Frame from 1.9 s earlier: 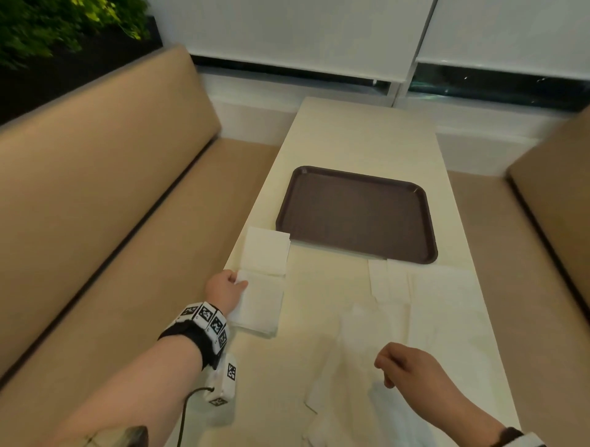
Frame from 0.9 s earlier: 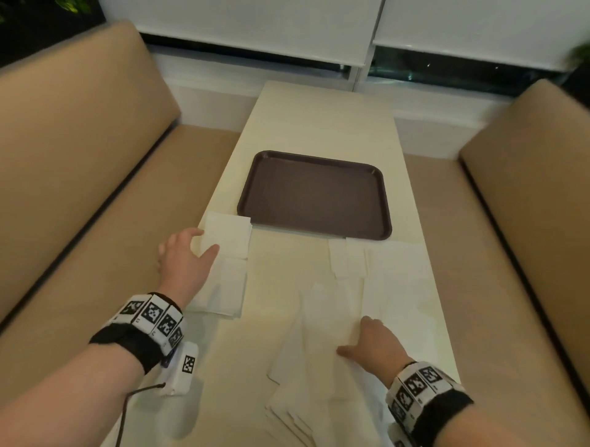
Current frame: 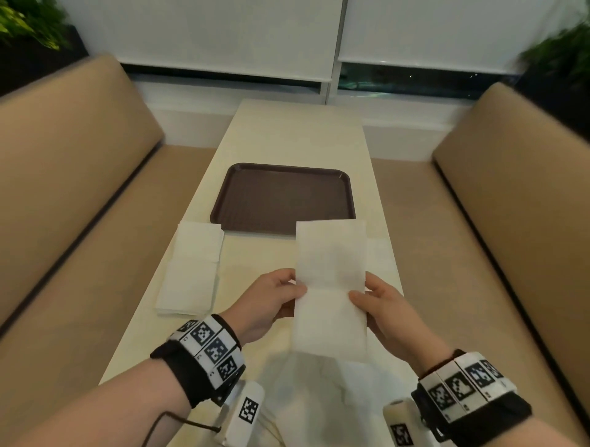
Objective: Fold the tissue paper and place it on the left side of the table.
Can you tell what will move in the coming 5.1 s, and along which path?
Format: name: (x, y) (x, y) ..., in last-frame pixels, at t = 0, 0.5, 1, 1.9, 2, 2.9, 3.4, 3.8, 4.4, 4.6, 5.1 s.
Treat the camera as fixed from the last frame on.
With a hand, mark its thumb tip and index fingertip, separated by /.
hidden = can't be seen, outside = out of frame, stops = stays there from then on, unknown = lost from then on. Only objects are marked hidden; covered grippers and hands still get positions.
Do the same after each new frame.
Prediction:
white tissue paper: (330, 289) (317, 302) (308, 311) (256, 332) (233, 321) (194, 288) (194, 289) (185, 286) stops
white tissue paper: hidden hidden hidden hidden hidden (353, 314) (353, 314) (353, 314) (349, 339) (343, 350) (307, 308)
left hand: (304, 291)/(314, 285) (289, 283)/(298, 279) (292, 280)/(294, 285) (249, 299)/(247, 300) (222, 290)/(218, 291) (198, 279)/(189, 272) (197, 281)/(190, 275) (224, 275)/(220, 270) (343, 348)/(330, 316) (331, 329)/(319, 300) (290, 289)/(295, 285)
right hand: (350, 294)/(337, 277) (344, 285)/(339, 287) (343, 291)/(329, 298) (287, 302)/(288, 316) (289, 303)/(287, 315) (296, 324)/(293, 335) (330, 321)/(328, 328) (370, 339)/(368, 335) (368, 324)/(373, 324) (359, 312)/(373, 318) (348, 312)/(348, 306)

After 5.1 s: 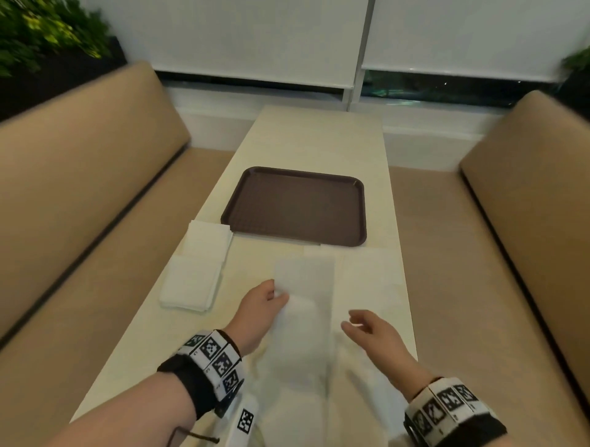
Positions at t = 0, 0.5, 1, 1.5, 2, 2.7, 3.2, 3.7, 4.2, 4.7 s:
white tissue paper: (302, 315) (298, 318) (281, 318) (257, 330) (251, 303) (189, 271) (190, 283) (188, 286) (187, 284) (185, 279)
left hand: (286, 294)/(292, 290) (287, 294)/(294, 284) (274, 279)/(278, 276) (262, 279)/(267, 280) (238, 283)/(240, 283) (180, 263)/(174, 261) (180, 273)/(172, 272) (178, 270)/(170, 277) (173, 270)/(165, 274) (181, 250)/(172, 244)
right hand: (344, 322)/(346, 317) (323, 291)/(306, 290) (322, 309)/(289, 307) (270, 285)/(280, 303) (275, 293)/(277, 304) (213, 265)/(216, 253) (212, 276)/(221, 261) (208, 273)/(219, 273) (219, 267)/(226, 269) (292, 280)/(293, 280)

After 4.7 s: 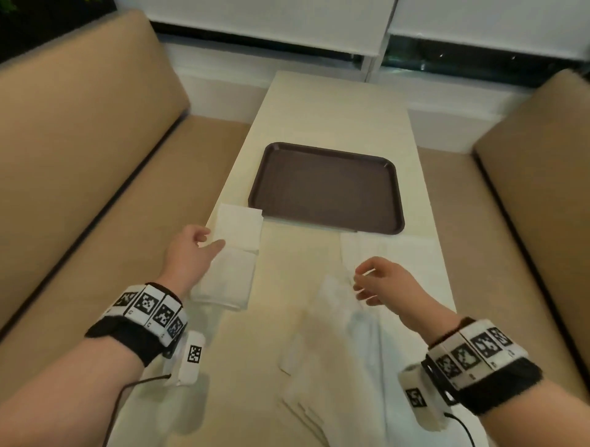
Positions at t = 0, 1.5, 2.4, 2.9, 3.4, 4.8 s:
white tissue paper: hidden (425, 335) (408, 303) (405, 316) (407, 308) (344, 303)
left hand: (222, 240)/(211, 233) (411, 310)/(404, 307) (385, 265)/(396, 250) (361, 270)/(386, 277) (401, 261)/(398, 262) (327, 269)/(311, 285)
right hand: (354, 276)/(355, 276) (442, 311)/(429, 301) (450, 289)/(458, 303) (455, 310)/(458, 326) (457, 299)/(453, 331) (395, 272)/(400, 292)

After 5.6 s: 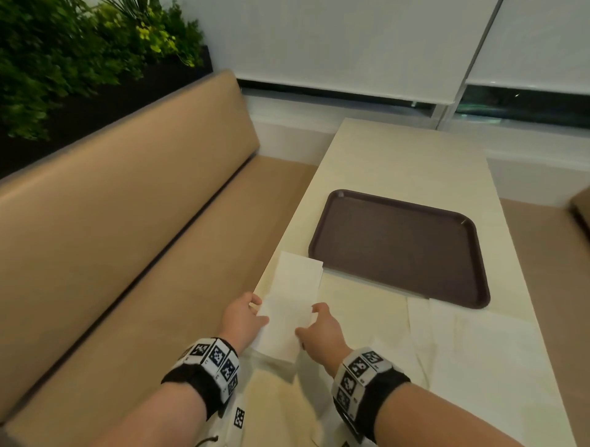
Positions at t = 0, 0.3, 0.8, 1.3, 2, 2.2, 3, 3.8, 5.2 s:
white tissue paper: (282, 327) (279, 331) (281, 332) (286, 335) (282, 330) (280, 330) (279, 331) (283, 350) (283, 350)
white tissue paper: hidden hidden hidden hidden hidden hidden hidden (474, 423) (480, 381)
left hand: (266, 315)/(260, 303) (265, 314)/(256, 307) (271, 303)/(254, 295) (277, 307)/(262, 297) (267, 300)/(261, 304) (266, 301)/(261, 303) (268, 304)/(253, 298) (456, 402)/(429, 377) (453, 333)/(468, 335)
right hand: (300, 330)/(310, 309) (303, 329)/(316, 307) (304, 323)/(323, 305) (345, 329)/(352, 303) (290, 350)/(289, 319) (292, 346)/(289, 318) (289, 347)/(287, 318) outside/(502, 436) (506, 384)/(479, 369)

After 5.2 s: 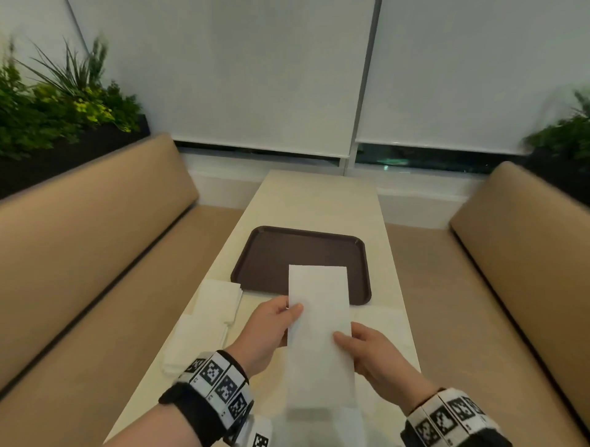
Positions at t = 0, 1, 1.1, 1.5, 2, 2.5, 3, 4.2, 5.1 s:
white tissue paper: (320, 334) (294, 345) (287, 345) (283, 339) (279, 362) (198, 325) (202, 340) (196, 342) (196, 342)
white tissue paper: hidden hidden hidden hidden hidden hidden hidden (321, 415) (322, 341)
left hand: (300, 303)/(311, 304) (289, 311)/(298, 308) (284, 312)/(293, 307) (284, 292)/(288, 296) (282, 320)/(282, 321) (189, 313)/(193, 313) (194, 329)/(184, 328) (315, 377)/(309, 389) (305, 321)/(301, 324)
right hand: (334, 332)/(324, 328) (342, 332)/(320, 337) (341, 337)/(316, 341) (338, 339)/(309, 338) (307, 332)/(313, 353) (336, 363)/(332, 376) (347, 394)/(346, 407) (327, 433)/(347, 408) (348, 329)/(350, 339)

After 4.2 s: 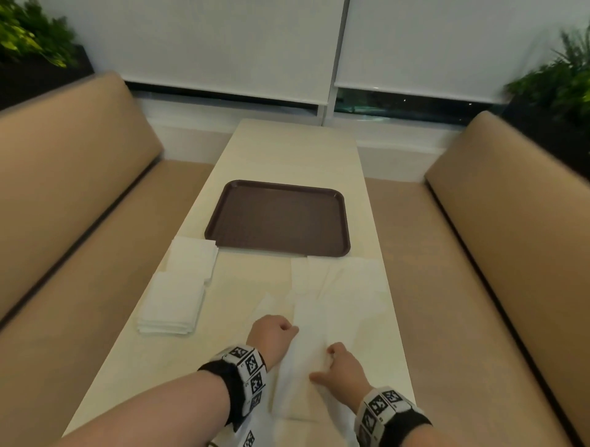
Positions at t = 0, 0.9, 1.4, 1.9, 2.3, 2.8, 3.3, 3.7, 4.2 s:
white tissue paper: (302, 359) (302, 293) (306, 298) (289, 308) (287, 270) (281, 301) (282, 308) (263, 296) (281, 294)
white tissue paper: hidden hidden hidden hidden hidden (286, 316) (297, 320) (302, 389) (302, 389)
left hand: (296, 326)/(290, 338) (285, 274)/(281, 277) (285, 279)/(278, 282) (272, 283)/(269, 288) (294, 276)/(303, 275) (273, 274)/(288, 279) (289, 286)/(292, 290) (248, 274)/(258, 268) (267, 289)/(272, 276)
right hand: (308, 374)/(326, 351) (329, 279)/(331, 289) (327, 280)/(325, 279) (315, 286)/(312, 290) (294, 293)/(287, 288) (281, 297)/(283, 285) (298, 296)/(295, 282) (334, 318)/(342, 309) (296, 290)/(284, 273)

